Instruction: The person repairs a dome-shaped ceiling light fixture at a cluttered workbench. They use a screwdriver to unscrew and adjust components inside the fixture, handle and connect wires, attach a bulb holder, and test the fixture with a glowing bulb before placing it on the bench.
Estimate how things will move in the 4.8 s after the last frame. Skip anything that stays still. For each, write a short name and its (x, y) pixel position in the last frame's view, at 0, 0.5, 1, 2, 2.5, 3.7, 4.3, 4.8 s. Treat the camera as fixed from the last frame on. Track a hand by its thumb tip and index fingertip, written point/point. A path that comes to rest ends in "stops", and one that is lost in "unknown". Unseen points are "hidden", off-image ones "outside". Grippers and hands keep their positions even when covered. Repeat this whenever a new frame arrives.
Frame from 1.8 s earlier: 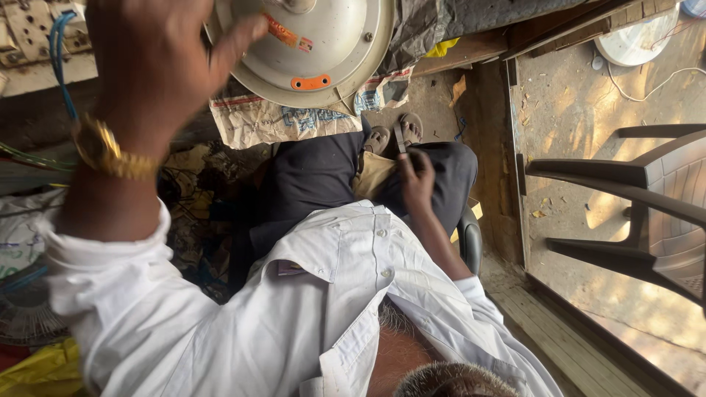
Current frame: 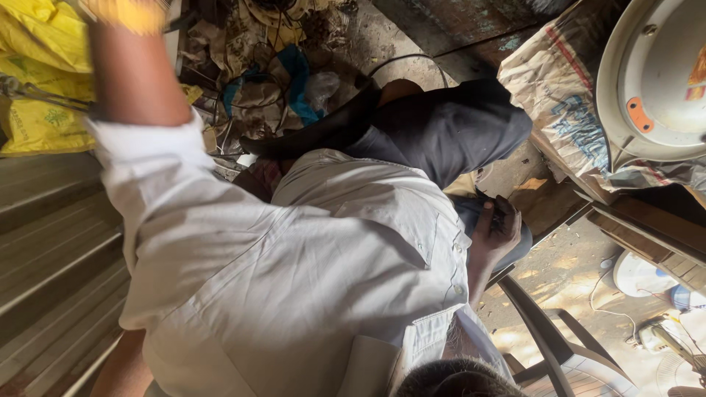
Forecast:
blue twin test wire: hidden hidden (254, 57) (477, 247) (486, 201) (499, 179) (506, 207) (485, 206)
right hand: (491, 196)/(498, 193) (490, 208)/(498, 204) (487, 203)/(494, 198) (592, 285)/(595, 246) (596, 312)/(599, 296) (421, 193)/(425, 183) (526, 231)/(535, 218) (574, 313)/(582, 308)

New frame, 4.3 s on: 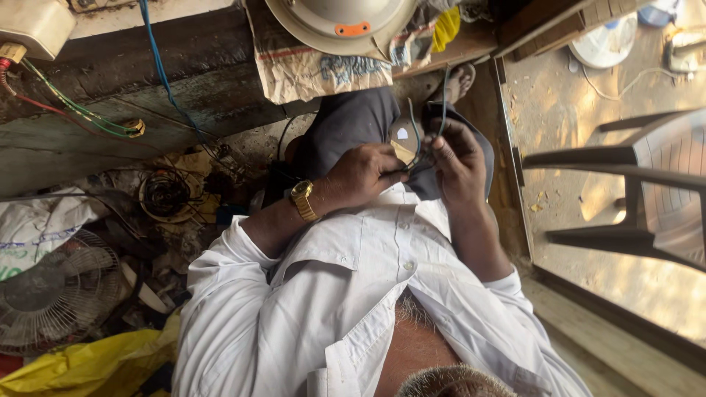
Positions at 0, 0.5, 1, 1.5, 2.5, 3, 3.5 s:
blue twin test wire: (419, 138) (402, 149) (390, 147) (385, 144) (396, 152) (407, 156) (407, 152)
left hand: (405, 178)/(405, 168) (255, 52)/(259, 27) (170, 8)/(174, 22) (182, 13)/(186, 35) (334, 121)/(348, 126) (387, 136)/(393, 138) (394, 138)/(397, 135)
right hand: (442, 137)/(438, 121) (565, 133)/(565, 123) (526, 111)/(515, 103) (500, 106)/(489, 98) (475, 122)/(463, 115) (438, 123)/(430, 111) (440, 126)/(434, 114)

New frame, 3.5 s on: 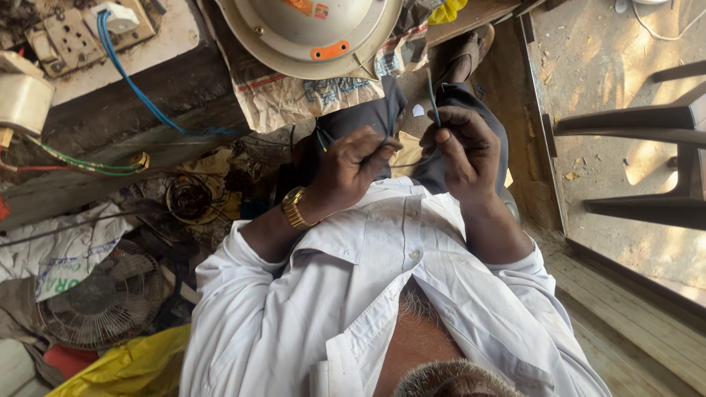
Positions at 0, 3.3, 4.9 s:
blue twin test wire: (406, 163) (387, 11) hidden
right hand: (441, 132)/(434, 119) (410, 33)/(411, 28) unknown

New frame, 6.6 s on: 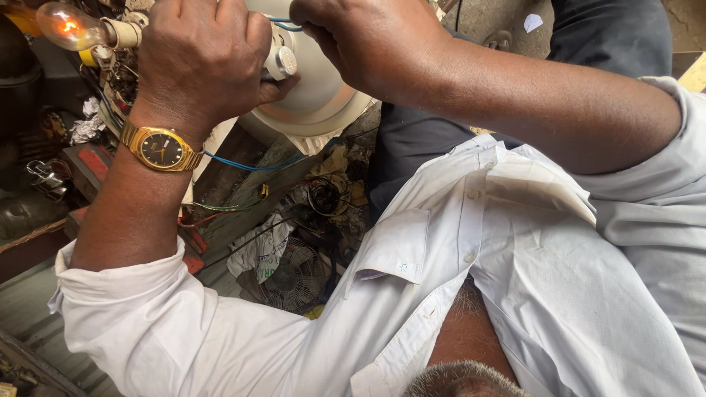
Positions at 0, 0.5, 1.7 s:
right hand: (311, 30)/(304, 23) (307, 28)/(310, 28) (315, 33)/(319, 31)

